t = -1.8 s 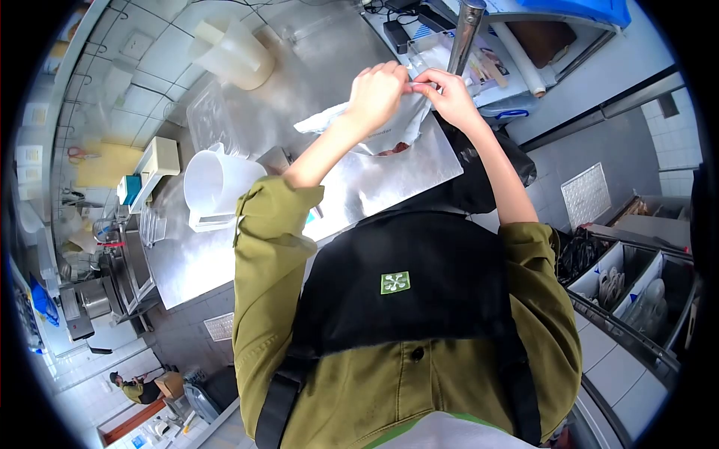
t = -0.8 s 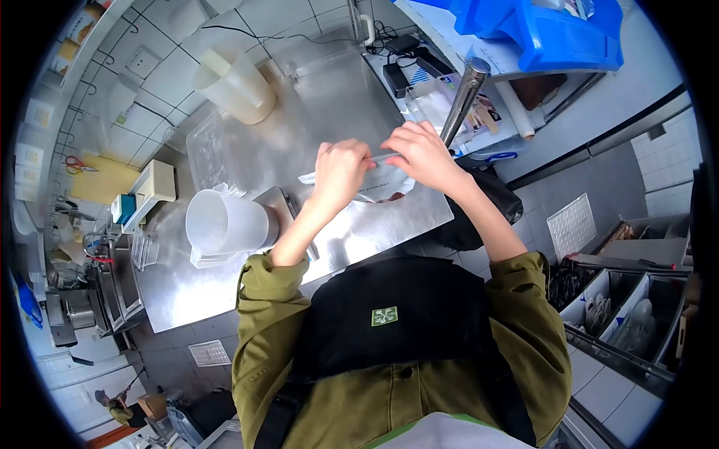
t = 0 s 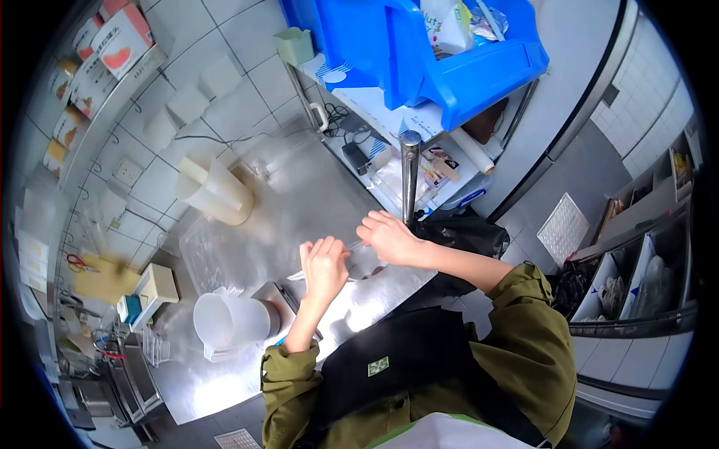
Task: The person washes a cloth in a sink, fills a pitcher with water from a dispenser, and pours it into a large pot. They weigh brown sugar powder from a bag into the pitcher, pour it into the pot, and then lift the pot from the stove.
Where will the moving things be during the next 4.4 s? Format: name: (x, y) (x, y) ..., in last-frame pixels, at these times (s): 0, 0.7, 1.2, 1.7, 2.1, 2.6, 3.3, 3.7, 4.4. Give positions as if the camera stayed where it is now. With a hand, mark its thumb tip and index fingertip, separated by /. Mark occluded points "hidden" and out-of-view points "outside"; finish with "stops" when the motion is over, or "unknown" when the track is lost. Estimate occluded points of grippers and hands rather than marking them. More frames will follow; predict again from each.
white bag of brown sugar powder: (359, 262) (367, 257) (418, 167) outside outside hidden hidden hidden hidden
translucent plastic measuring pitcher: (233, 322) (233, 322) (233, 322) (233, 322) (233, 322) (233, 322) (224, 327) (189, 382) (146, 402)
left hand: (342, 254)/(341, 256) (344, 254)/(342, 256) (259, 196)/(242, 191) unknown
right hand: (372, 242)/(370, 239) (397, 237)/(395, 233) (492, 81)/(472, 83) unknown

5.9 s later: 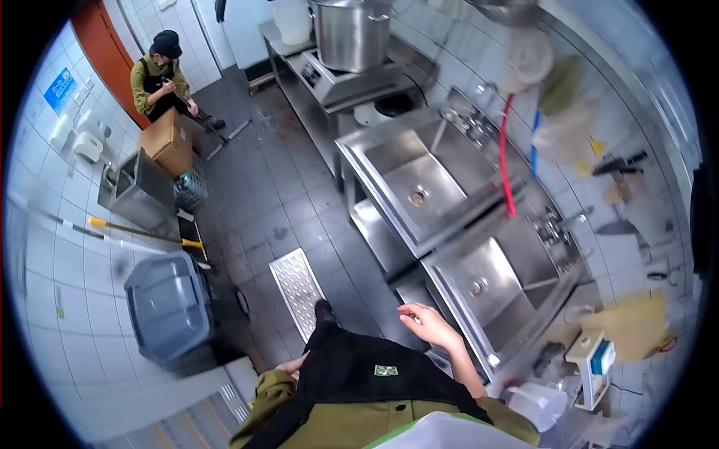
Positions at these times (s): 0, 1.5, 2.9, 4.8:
round steel pot lid: hidden outside (337, 0) hidden
left hand: (305, 356)/(301, 362) outside outside unknown
right hand: (402, 319)/(401, 310) (340, 66)/(338, 68) (342, 83)/(339, 84) unknown

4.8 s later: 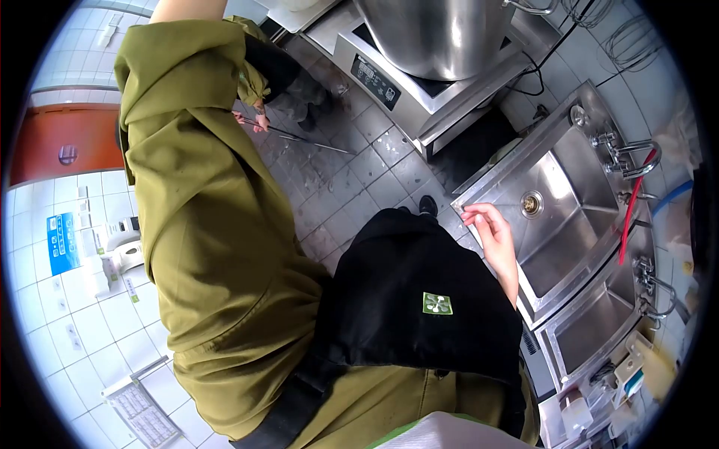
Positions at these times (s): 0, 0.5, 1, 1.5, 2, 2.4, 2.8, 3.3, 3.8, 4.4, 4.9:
round steel pot lid: hidden hidden hidden (244, 69) (279, 59) (271, 26) (278, 10) (327, 3) (339, 4) (340, 21) (337, 23)

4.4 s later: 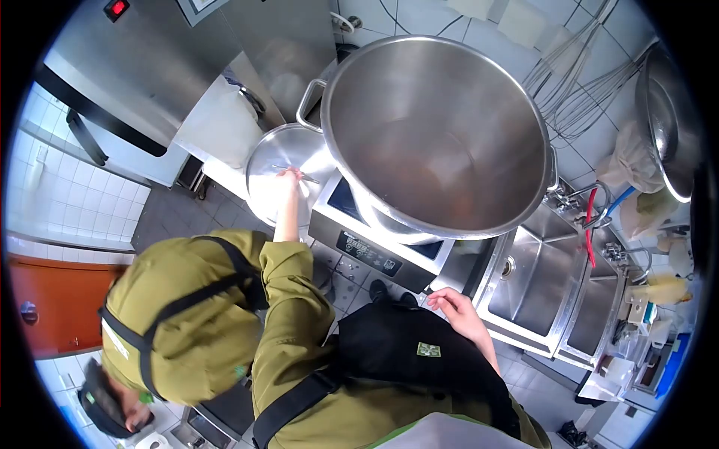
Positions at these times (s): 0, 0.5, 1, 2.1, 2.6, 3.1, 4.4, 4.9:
round steel pot lid: (291, 174) (289, 177) (303, 204) stops
perforated steel colander: (667, 123) (667, 123) (667, 123) (636, 253) (560, 286) (522, 271) (521, 278) (521, 278)
large steel stockpot: (433, 140) (433, 140) (433, 140) (433, 140) (433, 140) (433, 140) (444, 150) (452, 174)
left hand: (289, 167)/(292, 168) (290, 171)/(293, 172) (275, 217)/(274, 210) (500, 333)/(498, 322) (493, 332)/(493, 325) (457, 371)/(456, 361) (326, 90)/(332, 110) (344, 90)/(340, 109)
right hand: (439, 301)/(431, 298) (449, 303)/(442, 301) (516, 314)/(511, 308) (656, 273)/(654, 274) (566, 317)/(556, 316) (514, 292)/(506, 291) (557, 166)/(555, 179) (562, 215)/(557, 233)

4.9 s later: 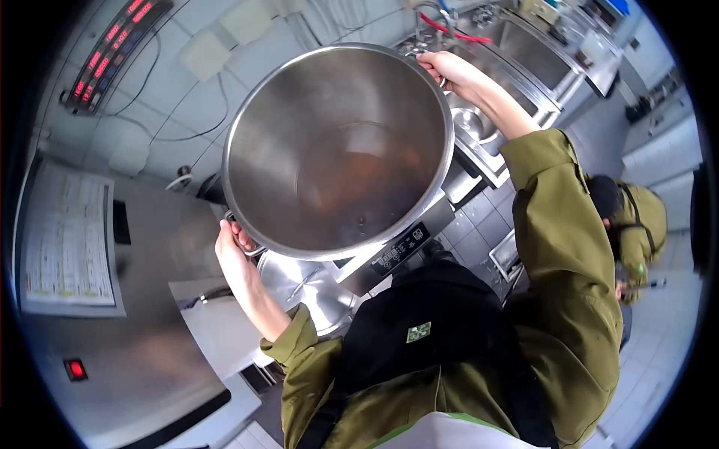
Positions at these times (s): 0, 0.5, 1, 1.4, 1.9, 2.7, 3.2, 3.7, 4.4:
large steel stockpot: (338, 152) (398, 184) (484, 241) (510, 287) (483, 299) (481, 283) (513, 249) (511, 283) (421, 418)
left hand: (221, 220)/(236, 231) (246, 194)/(259, 214) (348, 186)/(359, 195) (446, 216)/(443, 235) (452, 215)/(445, 234) (455, 188)/(444, 206) (478, 159)/(475, 173) (472, 190)/(466, 202) (391, 391)/(388, 388)
right hand: (416, 55)/(431, 67) (538, 140)/(546, 164) (610, 276)/(599, 294) (589, 342)/(576, 350) (545, 371)/(529, 375) (541, 364)/(527, 364) (582, 328)/(569, 332) (564, 375)/(551, 374) outside

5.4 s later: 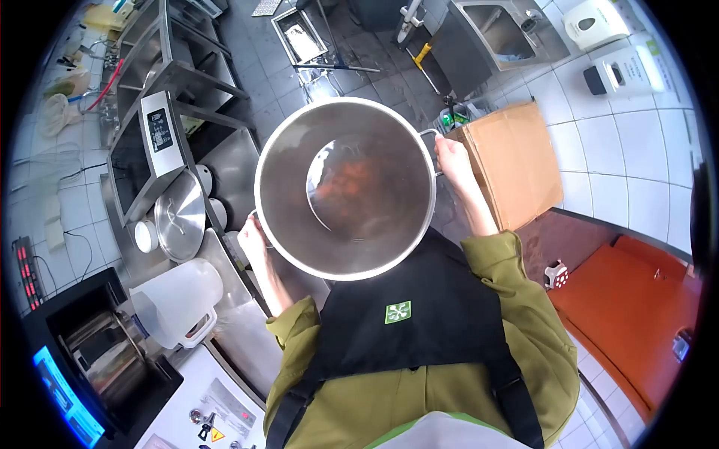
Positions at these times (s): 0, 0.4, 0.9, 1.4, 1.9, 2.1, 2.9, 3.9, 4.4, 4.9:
large steel stockpot: (345, 189) (347, 187) (335, 194) (329, 197) (324, 203) (322, 203) (324, 212) (331, 210) (335, 207) (339, 209)
left hand: (249, 214)/(260, 217) (250, 215)/(263, 228) (243, 222)/(257, 235) (241, 221)/(252, 232) (238, 226)/(250, 232) (236, 227)/(248, 233) (243, 238)/(254, 246) (249, 235)/(263, 246) (252, 232)/(265, 244) (255, 228)/(267, 239)
right hand: (439, 136)/(437, 155) (440, 133)/(439, 151) (426, 134)/(427, 153) (420, 142)/(420, 161) (413, 149)/(413, 168) (409, 149)/(411, 167) (408, 155)/(411, 174) (417, 158)/(418, 176) (422, 157)/(421, 175) (428, 162)/(427, 181)

